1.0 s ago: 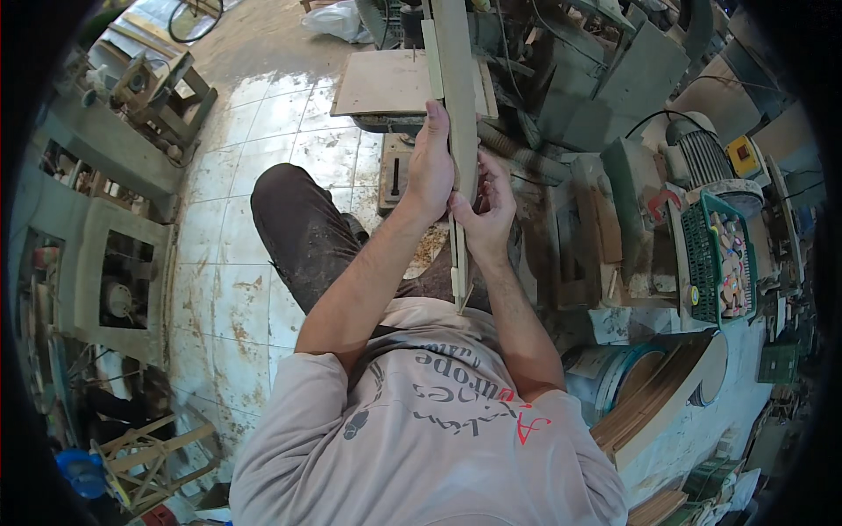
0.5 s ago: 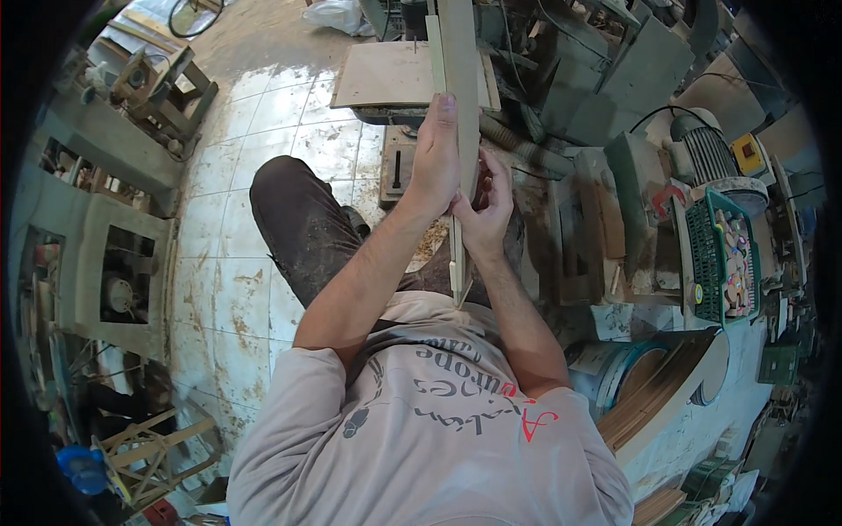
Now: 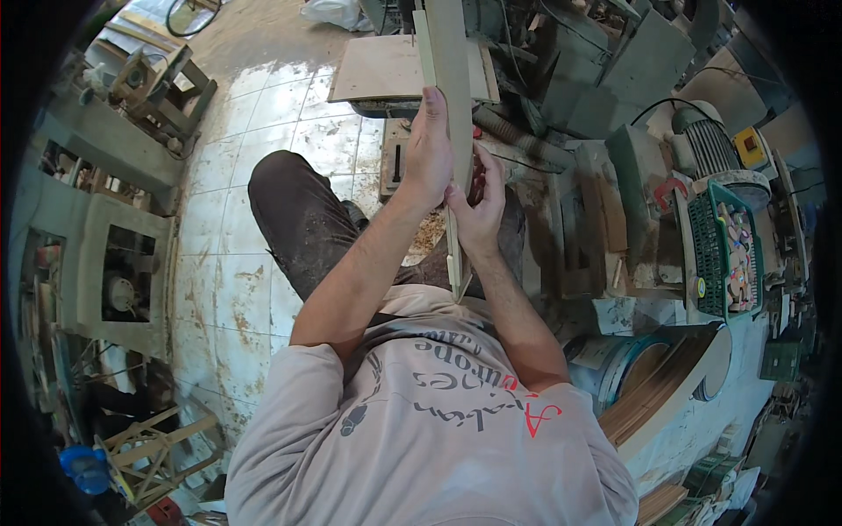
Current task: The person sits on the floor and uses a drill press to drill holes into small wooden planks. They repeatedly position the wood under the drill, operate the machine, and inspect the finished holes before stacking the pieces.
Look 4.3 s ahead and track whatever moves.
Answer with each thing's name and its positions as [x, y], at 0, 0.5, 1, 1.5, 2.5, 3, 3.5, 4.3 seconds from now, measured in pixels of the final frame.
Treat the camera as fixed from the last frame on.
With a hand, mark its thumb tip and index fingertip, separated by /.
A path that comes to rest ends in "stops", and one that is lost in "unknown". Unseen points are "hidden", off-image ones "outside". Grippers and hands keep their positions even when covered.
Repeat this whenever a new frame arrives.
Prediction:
stack of long pale wooden planks: [458, 125] [456, 130] [460, 126] [452, 114] [513, 111] [512, 117] [524, 137] [498, 97]
left hand: [421, 86]/[469, 98] [421, 86]/[463, 87] [427, 86]/[466, 90] [447, 95]/[458, 84] [492, 136]/[508, 92] [500, 133]/[502, 88] [513, 135]/[523, 100] [501, 132]/[495, 93]
right hand: [442, 188]/[476, 145] [443, 205]/[474, 165] [444, 206]/[474, 166] [441, 211]/[474, 168] [496, 83]/[550, 3] [490, 84]/[556, 9] outside outside

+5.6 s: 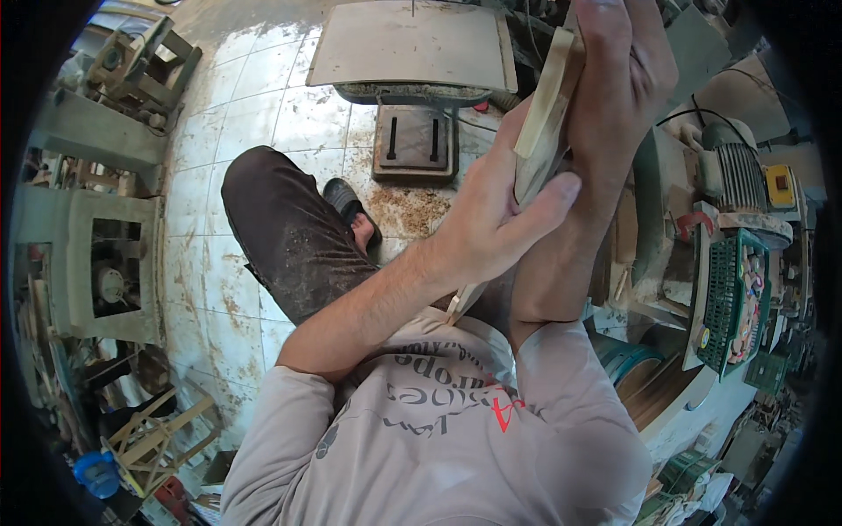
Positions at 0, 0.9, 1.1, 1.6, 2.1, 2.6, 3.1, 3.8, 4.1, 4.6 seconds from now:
stack of long pale wooden planks: [533, 171] [325, 207] [316, 232] [305, 244] [343, 216] [344, 202] [341, 209] [305, 144] [358, 141] [422, 206]
left hand: [560, 182]/[541, 91] [179, 123]/[196, 76] [158, 144]/[172, 94] [146, 152]/[158, 98] [211, 122]/[228, 90] [221, 126]/[231, 112] [232, 133]/[233, 128] [349, 164]/[308, 125] [405, 193]/[359, 140] [457, 219]/[529, 227]
right hand: outside [475, 332]/[471, 289] [462, 344]/[457, 301] [448, 361]/[453, 321] [454, 375]/[464, 310] [506, 293]/[464, 296] [515, 288]/[482, 300] [490, 233]/[499, 203] [439, 317]/[503, 148] [625, 248]/[629, 165]

